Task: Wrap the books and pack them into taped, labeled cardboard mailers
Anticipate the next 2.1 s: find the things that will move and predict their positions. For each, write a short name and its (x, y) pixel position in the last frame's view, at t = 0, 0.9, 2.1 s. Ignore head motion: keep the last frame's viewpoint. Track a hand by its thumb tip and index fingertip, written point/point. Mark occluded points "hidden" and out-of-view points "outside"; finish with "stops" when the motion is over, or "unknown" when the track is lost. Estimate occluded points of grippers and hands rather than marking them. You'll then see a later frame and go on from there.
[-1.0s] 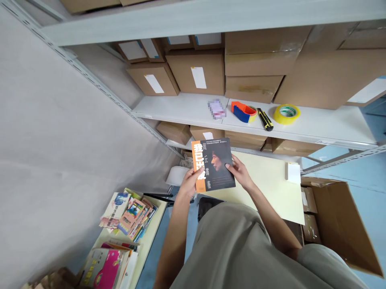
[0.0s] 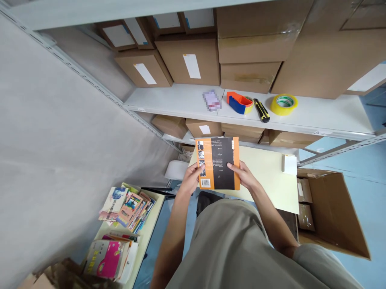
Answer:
orange and black book: (218, 163) (214, 168) (206, 164)
left hand: (206, 165)/(207, 163) (198, 170)/(198, 168) (203, 170)/(198, 164)
right hand: (227, 164)/(222, 160) (226, 167)/(223, 154) (218, 168)/(220, 159)

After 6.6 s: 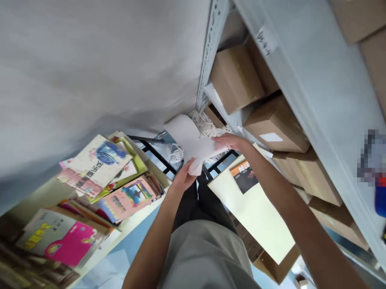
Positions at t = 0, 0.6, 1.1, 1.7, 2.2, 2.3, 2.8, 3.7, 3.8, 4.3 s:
white foam wrapping sheet: (199, 151) (325, 259) outside outside (376, 287) (366, 277) (317, 249) (268, 214) (267, 213) (264, 211)
left hand: (194, 159)/(195, 158) (247, 214)/(250, 210) outside/(341, 269) outside/(364, 266) (360, 282)/(346, 256) (340, 274)/(329, 255) (283, 214)/(271, 199) (241, 182)/(238, 172) (244, 173)/(243, 164) (252, 163)/(251, 159)
right hand: (207, 139)/(217, 145) (351, 218)/(318, 205) outside/(376, 259) (360, 270)/(339, 235) (339, 269)/(321, 260) (341, 266)/(326, 261) (327, 257)/(316, 254) (245, 189)/(243, 187) (241, 184)/(240, 182) (240, 182)/(240, 180)

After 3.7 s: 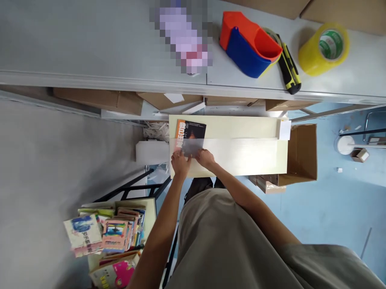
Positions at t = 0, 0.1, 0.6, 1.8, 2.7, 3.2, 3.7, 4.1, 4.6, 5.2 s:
orange and black book: (190, 138) (190, 138) (189, 137) (261, 153) (246, 151) (240, 150) (246, 149) (246, 149) (244, 150) (238, 151)
white foam wrapping sheet: (226, 157) (224, 156) (225, 156) (232, 154) (224, 154) (228, 154) (219, 153) (217, 153) (218, 152) (207, 152)
left hand: (189, 154)/(183, 149) (184, 146)/(180, 140) (185, 132)/(180, 130) (251, 151)/(242, 150) unknown
right hand: (196, 156)/(196, 155) (192, 155)/(195, 153) (191, 154)/(194, 151) (265, 151)/(256, 151) (266, 151)/(265, 152) (268, 149)/(267, 153) (241, 152)/(241, 153) (250, 150)/(250, 150) (249, 150)/(250, 154) (241, 147)/(241, 141)

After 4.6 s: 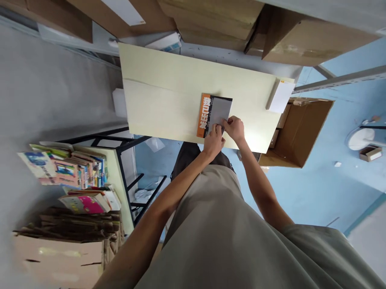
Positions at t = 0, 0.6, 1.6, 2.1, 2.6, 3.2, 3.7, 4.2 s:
orange and black book: (214, 116) (204, 116) (181, 112) (181, 112) (201, 107) (229, 121) stops
white foam wrapping sheet: (178, 112) (161, 108) (157, 109) (166, 111) (191, 108) (224, 123) stops
yellow and black utility knife: outside outside outside outside outside outside outside (255, 13)
left hand: (221, 138)/(222, 130) (205, 137)/(205, 129) (171, 124)/(168, 130) (168, 115)/(169, 111) (184, 107)/(184, 103) (221, 123)/(218, 118) outside (202, 89)/(209, 79)
right hand: (222, 119)/(225, 124) (212, 112)/(214, 105) (167, 98)/(172, 90) (190, 116)/(196, 117) unknown

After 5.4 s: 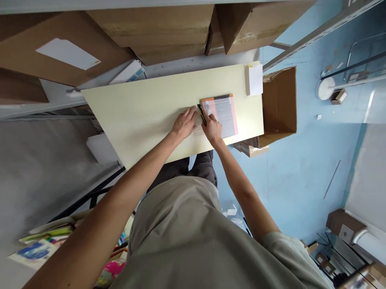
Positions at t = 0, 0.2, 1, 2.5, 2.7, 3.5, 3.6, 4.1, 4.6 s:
orange and black book: (220, 116) (220, 116) (220, 116) (220, 117) (221, 117) (187, 98) (170, 100) (85, 124) (43, 145)
white foam wrapping sheet: (216, 120) (216, 120) (216, 120) (217, 119) (218, 119) (188, 102) (173, 102) (101, 120) (65, 143)
yellow and black utility knife: (203, 115) (205, 120) (228, 157) outside stops
left hand: (197, 125)/(200, 112) (199, 125)/(200, 112) (200, 127)/(200, 113) (213, 126)/(209, 122) unknown
right hand: (206, 122)/(203, 108) (208, 127)/(204, 114) (228, 164)/(228, 151) (233, 119)/(233, 115) (229, 116)/(231, 118) (224, 101)/(208, 93) (202, 99)/(192, 87) (48, 152)/(104, 137) outside/(53, 150)

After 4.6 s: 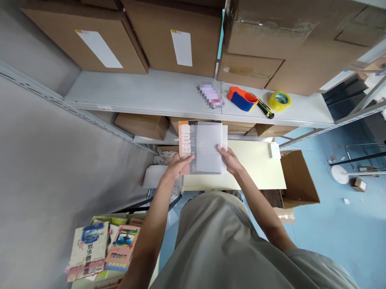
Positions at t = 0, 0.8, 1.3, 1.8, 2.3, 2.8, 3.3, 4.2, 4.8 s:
orange and black book: (201, 148) (198, 159) (199, 152) (201, 151) (201, 155) stops
white foam wrapping sheet: (204, 149) (199, 160) (200, 152) (203, 151) (202, 157) stops
flattened cardboard mailer box: hidden hidden hidden hidden outside outside outside (179, 197) (247, 154)
left hand: (195, 155)/(193, 151) (192, 166)/(192, 163) (196, 160)/(193, 156) (201, 159)/(197, 157) (186, 200)/(179, 199) outside outside outside (217, 171)/(215, 167)
right hand: (218, 145)/(213, 147) (203, 153)/(206, 157) unknown

